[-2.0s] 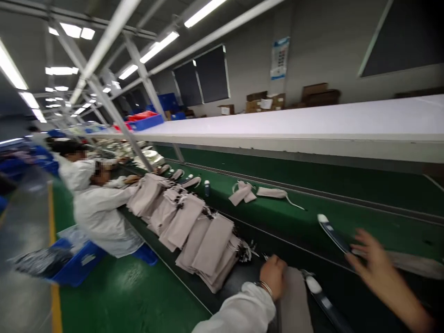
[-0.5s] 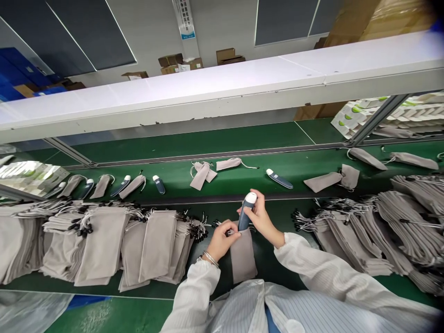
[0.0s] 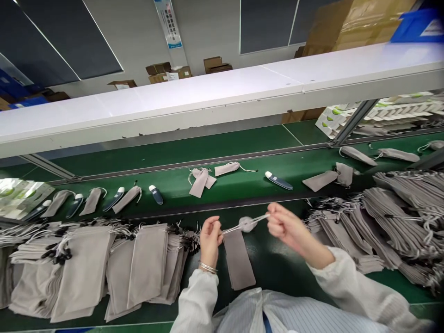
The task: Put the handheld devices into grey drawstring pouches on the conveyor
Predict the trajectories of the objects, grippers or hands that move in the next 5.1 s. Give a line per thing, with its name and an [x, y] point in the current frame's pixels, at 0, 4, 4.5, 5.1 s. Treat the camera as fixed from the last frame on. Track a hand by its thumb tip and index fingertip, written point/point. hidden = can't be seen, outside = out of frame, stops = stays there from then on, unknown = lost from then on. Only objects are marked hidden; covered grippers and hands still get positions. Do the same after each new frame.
right hand: [271, 213]/[275, 212] [225, 223]/[220, 224] [224, 220]/[218, 222] [219, 211]/[214, 209]

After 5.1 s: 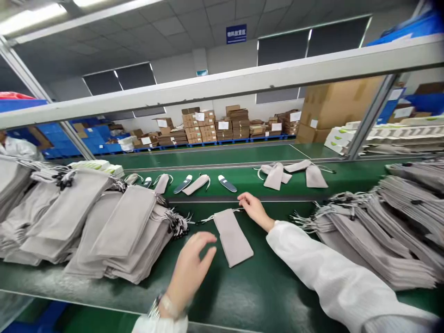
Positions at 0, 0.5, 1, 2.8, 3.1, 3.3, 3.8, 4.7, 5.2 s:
blue and white handheld device: [182, 184] [182, 184] [182, 184] [225, 186] [227, 187] [229, 189] hidden hidden hidden
grey drawstring pouch: hidden hidden hidden [216, 210] [218, 218] [207, 227] [237, 187] [266, 171] [266, 171]
stack of grey drawstring pouches: hidden hidden hidden hidden hidden hidden hidden [364, 205] [234, 245]
left hand: [214, 249]/[218, 244] [219, 215]/[222, 217] [218, 214]/[219, 216] [218, 210]/[218, 209] [221, 207]/[219, 208] [222, 205]/[220, 205] [206, 193]/[204, 192] [218, 204]/[213, 199] [225, 224]/[226, 217]
right hand: [243, 200]/[238, 199] [234, 184]/[228, 176] [224, 181]/[231, 170] [214, 183]/[221, 179] unknown

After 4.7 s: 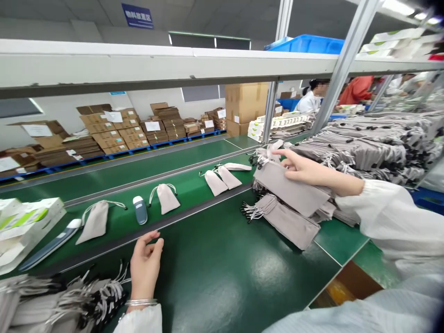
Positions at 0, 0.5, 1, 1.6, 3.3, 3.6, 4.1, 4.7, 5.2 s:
blue and white handheld device: [140, 210] [140, 210] [159, 206] [145, 239] hidden hidden hidden hidden hidden
blue and white handheld device: [52, 244] [52, 244] [52, 244] [52, 244] [148, 217] [136, 250] hidden hidden hidden
grey drawstring pouch: hidden hidden [196, 293] [177, 293] hidden hidden hidden hidden hidden
grey drawstring pouch: hidden hidden hidden hidden [156, 283] outside [156, 235] [239, 169] [239, 169]
stack of grey drawstring pouches: [291, 188] [205, 292] [194, 283] stops
left hand: [164, 237]/[157, 233] [182, 260]/[180, 251] [167, 272]/[169, 274] [166, 258]/[159, 266] [171, 266]/[171, 269] [165, 262]/[161, 268] [130, 263]/[126, 260] [191, 263]/[191, 254] [198, 265]/[201, 253]
right hand: [285, 176]/[270, 156] [190, 265]/[177, 270] [156, 212]/[162, 202] [151, 233]/[152, 231] [150, 207]/[153, 207] [156, 236]/[159, 225] [178, 178]/[181, 179] [229, 158]/[224, 155] [294, 186]/[289, 174]

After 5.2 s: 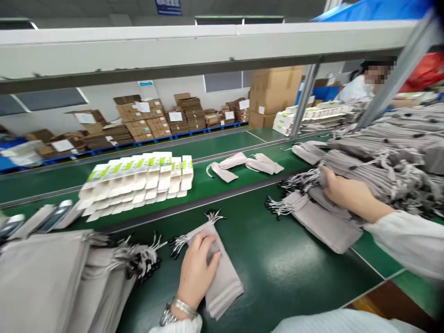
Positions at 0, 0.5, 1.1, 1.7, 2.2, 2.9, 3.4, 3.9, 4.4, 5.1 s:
stack of grey drawstring pouches: [216, 270] [223, 271] [192, 314] [207, 305] [207, 315] [207, 319] [192, 329] outside outside outside
bunch of grey drawstring pouches: [336, 196] [298, 207] [240, 223] [235, 223] [230, 217] [232, 230] [231, 214] [229, 226] [230, 220] [224, 269]
left hand: [213, 251]/[217, 240] [201, 246]/[197, 245] [171, 285]/[167, 265] [209, 267]/[208, 237] [221, 286]/[216, 252] [225, 292]/[216, 256] [203, 296]/[197, 273] [207, 295]/[206, 258] [163, 311]/[157, 276] [173, 280]/[175, 242]

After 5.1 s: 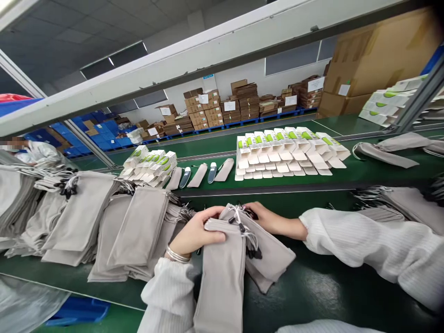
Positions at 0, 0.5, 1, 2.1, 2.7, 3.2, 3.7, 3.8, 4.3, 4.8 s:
blue and white handheld device: [212, 172] [212, 172] [212, 172] [240, 162] hidden hidden hidden hidden hidden hidden
blue and white handheld device: [185, 177] [185, 177] [185, 177] [185, 177] [185, 177] [185, 177] [237, 172] [240, 170] [229, 194] hidden
stack of grey drawstring pouches: [222, 276] [195, 251] [253, 263] [254, 245] stops
bunch of grey drawstring pouches: [267, 252] [253, 237] [276, 264] hidden hidden hidden hidden hidden hidden hidden
grey drawstring pouch: hidden hidden [254, 258] [250, 253] [242, 245] [265, 172] [273, 161] [273, 161] [273, 161] hidden
grey drawstring pouch: hidden hidden hidden hidden hidden [250, 251] [248, 247] [248, 249] [248, 245] [261, 192]
left hand: [227, 239]/[228, 212] [190, 218]/[187, 198] [236, 225]/[240, 217] [223, 222]/[229, 230] [218, 208]/[211, 212] [223, 221]/[226, 216] [223, 219]/[228, 227] [223, 220]/[228, 227] [226, 209]/[226, 214] [225, 213]/[221, 207]
right hand: [246, 214]/[242, 202] [249, 221]/[244, 206] [266, 245]/[254, 237] [239, 164]/[241, 163] [233, 199]/[228, 201] [259, 140]/[261, 132] [234, 175]/[238, 168] [236, 172]/[240, 167] [235, 187]/[228, 192] [278, 136]/[278, 132]

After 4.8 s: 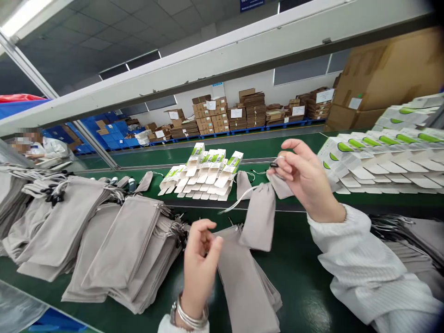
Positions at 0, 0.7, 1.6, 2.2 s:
stack of grey drawstring pouches: [246, 285] [241, 269] [222, 251] [224, 266]
grey drawstring pouch: [259, 216] [291, 180] hidden hidden
left hand: [217, 236]/[213, 229] [234, 253]/[241, 249] [239, 264]/[242, 259] [217, 254]/[205, 240]
right hand: [281, 155]/[282, 150] [245, 177]/[237, 177] [221, 233]/[221, 238] [226, 246]/[222, 233]

